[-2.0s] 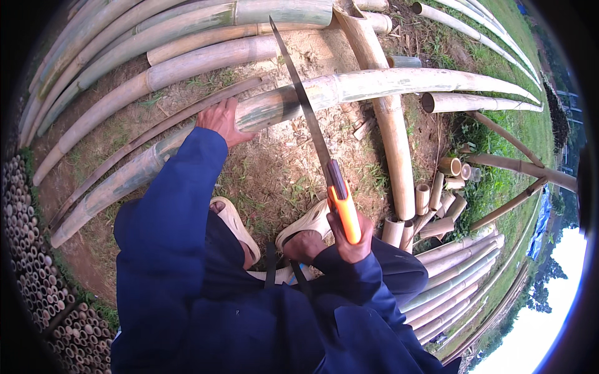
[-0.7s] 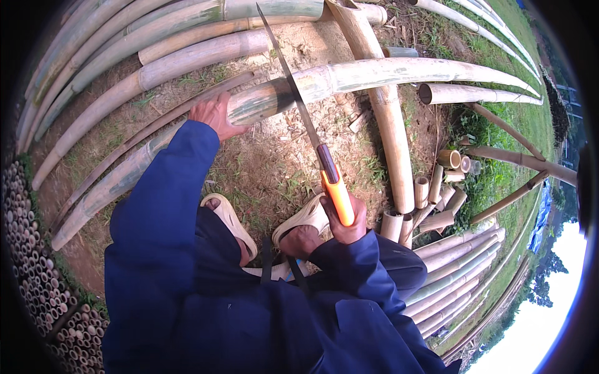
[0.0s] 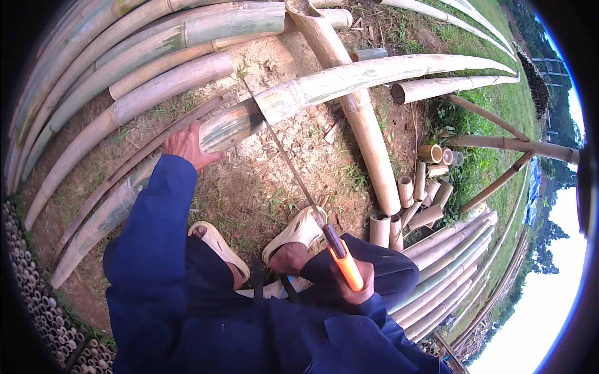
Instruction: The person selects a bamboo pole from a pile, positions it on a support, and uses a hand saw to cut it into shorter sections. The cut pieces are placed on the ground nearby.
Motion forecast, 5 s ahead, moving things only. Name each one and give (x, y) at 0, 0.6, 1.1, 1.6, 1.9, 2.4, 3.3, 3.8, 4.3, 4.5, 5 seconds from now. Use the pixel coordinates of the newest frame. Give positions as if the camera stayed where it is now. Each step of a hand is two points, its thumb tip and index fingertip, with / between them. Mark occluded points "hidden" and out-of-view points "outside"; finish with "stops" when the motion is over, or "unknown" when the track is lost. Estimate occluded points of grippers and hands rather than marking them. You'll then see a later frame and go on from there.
orange-handled hand saw: (307, 194) (284, 153) (295, 170) (311, 197) (286, 155) (301, 184) (313, 202) (312, 194) (294, 162) (305, 187) (316, 210)
right hand: (329, 261)/(329, 254) (310, 226)/(314, 226) (322, 244)/(323, 238) (333, 263)/(335, 259) (315, 232)/(318, 229) (332, 262)/(332, 252) (341, 268)/(340, 259) (339, 261)/(338, 249) (321, 234)/(324, 228) (333, 257)/(333, 248) (340, 275)/(341, 264)

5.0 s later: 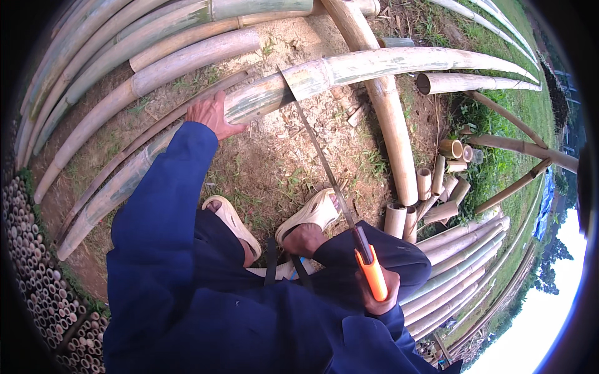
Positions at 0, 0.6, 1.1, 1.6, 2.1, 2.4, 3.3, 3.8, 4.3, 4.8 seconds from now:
orange-handled hand saw: (337, 191) (314, 133) (323, 159) (335, 179) (338, 188) (326, 160) (328, 166) (340, 191) (336, 182) (327, 157)
right hand: (355, 260)/(357, 249) (334, 208)/(337, 206) (345, 235)/(348, 224) (354, 252)/(356, 238) (357, 254)/(358, 241) (349, 233)/(350, 223) (349, 236)/(349, 225) (357, 261)/(358, 245) (355, 249)/(356, 235) (344, 221)/(345, 214)

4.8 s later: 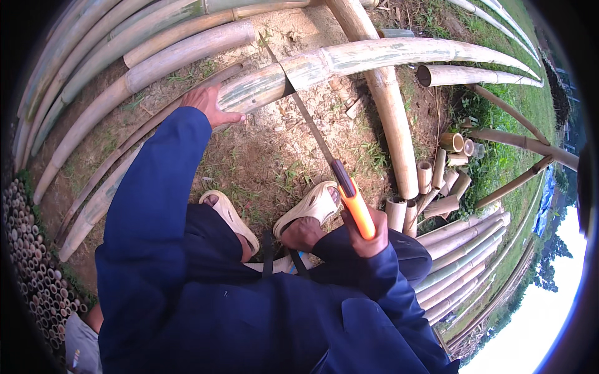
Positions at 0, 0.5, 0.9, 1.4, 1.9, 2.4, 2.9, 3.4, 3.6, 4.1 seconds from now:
orange-handled hand saw: (324, 148) (312, 124) (328, 153) (321, 139) (319, 138) (325, 149) (329, 155) (317, 138) (320, 146) (329, 161)
left hand: (240, 120)/(218, 92) (238, 116)/(217, 85) (242, 117)/(217, 86) (243, 117)/(217, 88) (242, 116)/(220, 85) (243, 122)/(218, 89) (253, 121)/(228, 81) (246, 119)/(229, 86) stops
right hand: (342, 214)/(343, 206) (332, 190)/(336, 188) (348, 223)/(349, 212) (342, 206)/(345, 202) (337, 207)/(342, 205) (350, 223)/(354, 216) (354, 226)/(356, 214) (341, 207)/(344, 197) (348, 225)/(349, 212) (357, 237)/(359, 222)

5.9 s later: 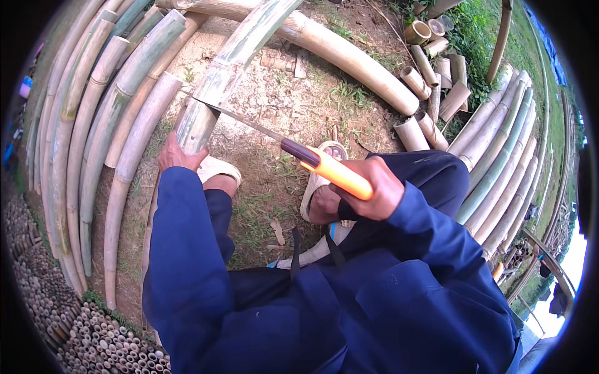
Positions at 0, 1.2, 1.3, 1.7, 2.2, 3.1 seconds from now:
orange-handled hand saw: (271, 135) (249, 115) (226, 106) (248, 113) (237, 112) (235, 114)
long green-streaked bamboo pole: (218, 82) (228, 68) (226, 69) (229, 68) (227, 70) (222, 74)
left hand: (202, 147)/(178, 131) (209, 140)/(182, 124) (211, 141)/(183, 124) (209, 139)/(182, 120) (210, 139)/(183, 123) (205, 141)/(181, 126)
right hand: (338, 189)/(329, 177) (307, 157)/(309, 151) (283, 145)/(290, 142) (307, 157)/(311, 151) (301, 157)/(306, 150) (297, 161)/(302, 155)

